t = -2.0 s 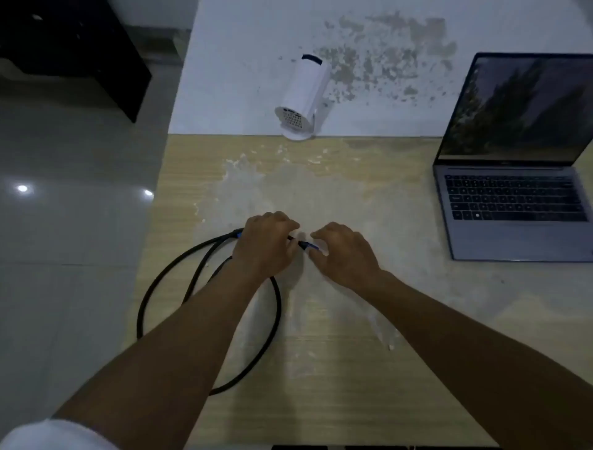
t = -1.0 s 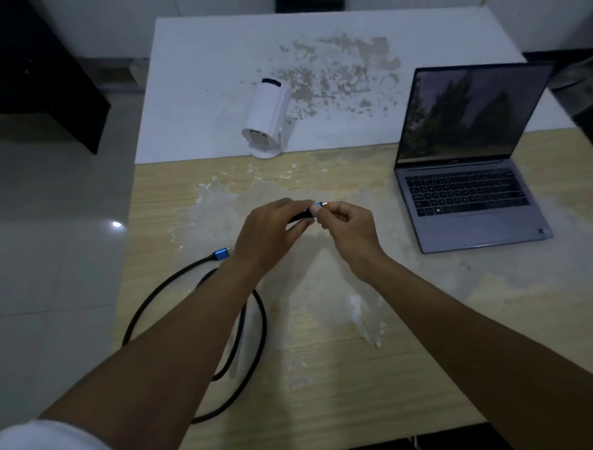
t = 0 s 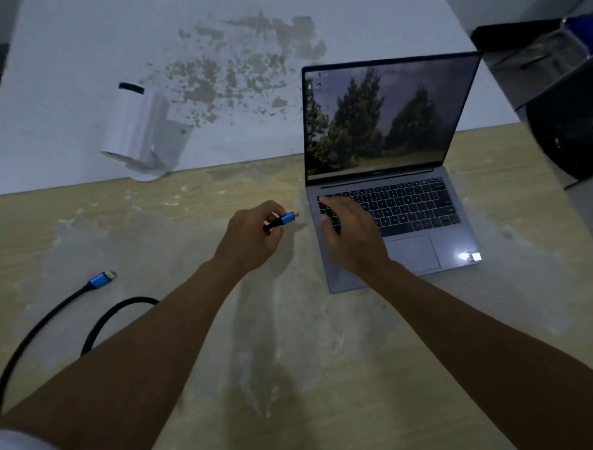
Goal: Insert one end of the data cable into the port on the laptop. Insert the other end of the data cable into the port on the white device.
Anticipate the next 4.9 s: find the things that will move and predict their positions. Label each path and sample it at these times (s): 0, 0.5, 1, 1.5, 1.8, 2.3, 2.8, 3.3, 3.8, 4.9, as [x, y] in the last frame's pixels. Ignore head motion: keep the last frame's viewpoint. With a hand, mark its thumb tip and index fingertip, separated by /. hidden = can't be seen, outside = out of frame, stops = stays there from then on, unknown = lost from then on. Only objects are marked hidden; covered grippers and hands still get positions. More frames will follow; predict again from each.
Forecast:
black cable with blue plugs: [139, 301] [198, 334] [200, 346] [200, 344] [201, 339] [201, 343] [201, 348] [202, 340] [202, 346] [195, 357]
left hand: [279, 228]/[284, 216] [293, 207]/[295, 206] [301, 217]/[300, 203] [300, 217]/[301, 207] [300, 218]/[301, 207] [300, 217]/[303, 205] [303, 216]/[305, 204] [306, 215]/[303, 211] [308, 215]/[303, 209] [122, 249]/[119, 230]
right hand: [328, 218]/[327, 201] [317, 216]/[316, 196] [320, 218]/[318, 190] [319, 217]/[318, 191] [319, 217]/[318, 191] [319, 217]/[318, 191] [318, 217]/[317, 191] [319, 218]/[318, 191] [317, 218]/[318, 191] [150, 234]/[142, 216]

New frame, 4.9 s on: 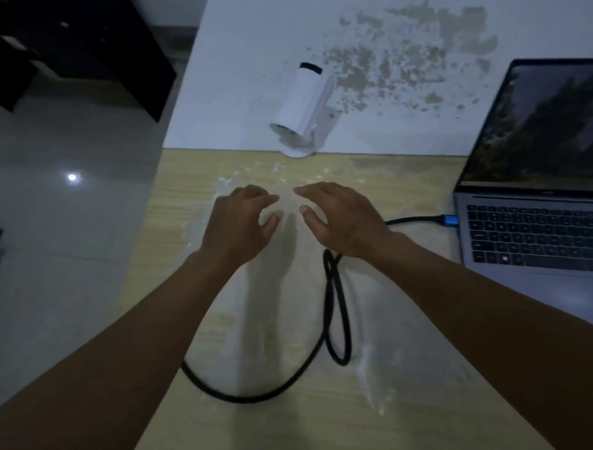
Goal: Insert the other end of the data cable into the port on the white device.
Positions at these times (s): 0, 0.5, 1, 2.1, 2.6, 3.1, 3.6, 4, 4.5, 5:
black cable with blue plugs: [326, 332] [318, 326] [306, 323] [306, 311] [307, 305] stops
left hand: [279, 215]/[277, 198] [228, 236]/[227, 219] [236, 226]/[229, 197] [268, 149]/[267, 139] [272, 144]/[269, 134] [272, 143]/[269, 132] [274, 141]/[270, 131] [274, 135]/[271, 129] stops
right hand: [306, 207]/[300, 189] [248, 235]/[242, 220] [236, 205]/[242, 207] [293, 139]/[271, 104] [289, 137]/[271, 101] [293, 136]/[270, 97] [295, 137]/[270, 99] [293, 136]/[271, 99] [283, 133]/[271, 104] [272, 93]/[304, 111]

